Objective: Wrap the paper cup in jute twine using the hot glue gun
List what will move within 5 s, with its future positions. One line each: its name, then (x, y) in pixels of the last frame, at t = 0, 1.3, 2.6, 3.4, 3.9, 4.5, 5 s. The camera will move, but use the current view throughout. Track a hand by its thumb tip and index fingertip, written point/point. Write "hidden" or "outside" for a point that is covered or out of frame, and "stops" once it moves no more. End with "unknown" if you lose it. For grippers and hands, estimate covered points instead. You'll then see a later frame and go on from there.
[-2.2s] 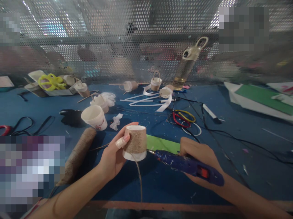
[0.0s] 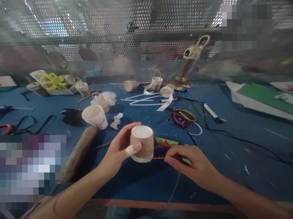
twine-wrapped paper cup: (142, 144) (146, 149) (150, 153) (151, 155) (146, 151) (136, 144) (134, 142)
strand of jute twine: (163, 159) (163, 158) (164, 158) (165, 158) (161, 159) (164, 175) (156, 174)
left hand: (140, 142)/(139, 125) (143, 146)/(146, 129) (146, 151)/(149, 132) (145, 156)/(150, 134) (146, 151)/(147, 130) (129, 133)/(140, 122) (124, 129)/(136, 121)
right hand: (165, 157)/(168, 165) (165, 157)/(168, 166) (164, 156)/(167, 164) (165, 157)/(167, 164) (163, 159)/(163, 163) (173, 149)/(164, 146) (174, 155)/(164, 146)

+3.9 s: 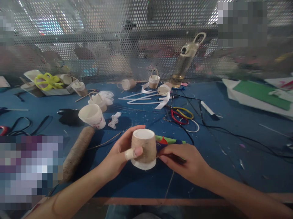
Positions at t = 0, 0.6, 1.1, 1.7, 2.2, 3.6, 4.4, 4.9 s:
twine-wrapped paper cup: (144, 149) (134, 142) (131, 140) (129, 135) (127, 134) (134, 141) stops
blue hot glue gun: (165, 148) (163, 149) (161, 147) (164, 142) hidden (188, 165) (187, 166) (184, 168)
strand of jute twine: (159, 156) (161, 172) (154, 171) (146, 169) (142, 168) (151, 174) (154, 174) (156, 175)
left hand: (143, 149)/(145, 128) (126, 132)/(137, 121) (122, 128)/(133, 120) (118, 124)/(129, 118) (119, 123)/(129, 118) (131, 131)/(134, 122) (133, 132)/(135, 122) (135, 135)/(135, 123)
right hand: (161, 156)/(160, 160) (170, 147)/(162, 144) (172, 152)/(162, 143) (173, 148)/(165, 139) unknown

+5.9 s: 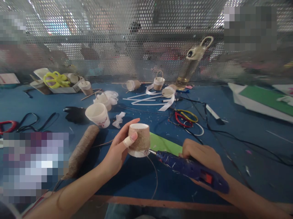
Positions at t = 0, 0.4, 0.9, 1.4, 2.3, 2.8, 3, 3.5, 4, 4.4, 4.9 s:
blue hot glue gun: (190, 169) (190, 170) (190, 170) (190, 170) (191, 171) (192, 172) (193, 174) (178, 149) (169, 148) stops
strand of jute twine: (157, 175) (154, 175) (145, 176) (145, 176) (136, 175) (136, 175) (136, 175) (136, 175) (148, 176) (157, 164) (162, 159)
left hand: (136, 132)/(138, 121) (136, 130)/(140, 122) (136, 129)/(141, 123) (135, 129)/(142, 123) (132, 128)/(141, 123) (132, 128)/(142, 124) (132, 128)/(143, 125) (130, 127)/(139, 122) (138, 133)/(139, 123) (143, 137)/(142, 124) (145, 137)/(143, 124)
right hand: (182, 153)/(191, 164) (181, 152)/(190, 164) (181, 153)/(189, 164) (182, 153)/(190, 164) (184, 151)/(190, 164) (184, 152)/(191, 165) (185, 152)/(191, 165) (177, 150)/(176, 147) (168, 171)/(168, 168) (173, 204)/(162, 180) (166, 161)/(165, 163)

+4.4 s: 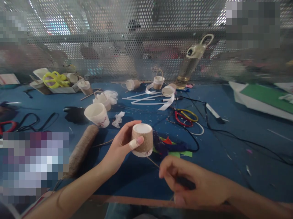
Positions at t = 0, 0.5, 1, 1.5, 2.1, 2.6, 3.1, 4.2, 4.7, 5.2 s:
twine-wrapped paper cup: (142, 140) (143, 141) (146, 145) (147, 148) (150, 151) (151, 151) (151, 152) (147, 147) (139, 138) (136, 139)
strand of jute twine: (156, 164) (162, 159) (163, 159) (164, 159) (164, 161) (164, 160) (164, 160) (163, 155) (158, 171) (155, 169)
left hand: (142, 136)/(141, 124) (143, 137)/(142, 124) (145, 137)/(145, 127) (146, 139)/(148, 129) (148, 143)/(151, 131) (149, 145)/(151, 131) (149, 146)/(152, 132) (148, 146)/(147, 128) (131, 130)/(138, 119) (128, 127)/(137, 119)
right hand: (172, 204)/(161, 180) (165, 160)/(165, 163) (167, 160)/(166, 163) (168, 160)/(167, 164) (167, 160)/(168, 166) (166, 159)/(168, 165) (166, 159)/(167, 163) (166, 155)/(165, 156) (172, 148)/(164, 143) (176, 152)/(166, 143)

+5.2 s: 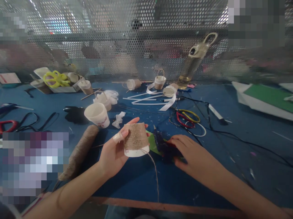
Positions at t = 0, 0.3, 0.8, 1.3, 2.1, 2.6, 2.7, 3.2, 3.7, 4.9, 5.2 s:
blue hot glue gun: (166, 148) (168, 147) (192, 144) (194, 170) (195, 175) (195, 176) (195, 176) (194, 177) (196, 177) (195, 170) (168, 151)
strand of jute twine: (156, 172) (155, 171) (146, 171) (154, 174) (156, 178) (156, 178) (156, 178) (159, 179) (153, 178) (146, 177) (147, 177)
left hand: (128, 128)/(138, 119) (127, 127)/(135, 119) (125, 125)/(133, 118) (129, 127)/(138, 121) (134, 132)/(141, 124) (135, 132)/(140, 124) (135, 132)/(140, 124) (139, 135)/(141, 124) (136, 134)/(140, 123) (128, 129)/(139, 121) (128, 129)/(137, 121)
right hand: (177, 154)/(167, 144) (179, 154)/(170, 145) (184, 145)/(185, 142) (178, 166)/(185, 169) (182, 171)/(191, 172) (179, 168)/(191, 172) (179, 167)/(191, 171) (179, 172)/(190, 172) (179, 169)/(191, 172) (180, 162)/(190, 166) (164, 163)/(165, 143)

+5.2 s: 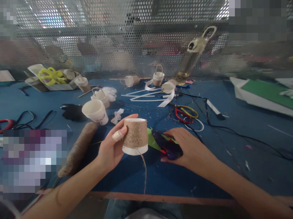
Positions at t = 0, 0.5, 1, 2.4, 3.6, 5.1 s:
twine-wrapped paper cup: (135, 137) (141, 138) (143, 140) (149, 148) (150, 152) (145, 140)
strand of jute twine: (146, 170) (162, 165) (167, 153) (166, 154) (165, 161) (169, 166)
left hand: (126, 125)/(135, 117) (137, 132)/(139, 118) (139, 134)/(140, 120) (144, 139)/(149, 126) (145, 145)/(154, 129) (136, 126)/(146, 123)
right hand: (162, 157)/(164, 138) (186, 212)/(170, 175) (169, 152)/(170, 156) (167, 152)/(172, 158) (165, 159)/(168, 164) (178, 153)/(165, 143)

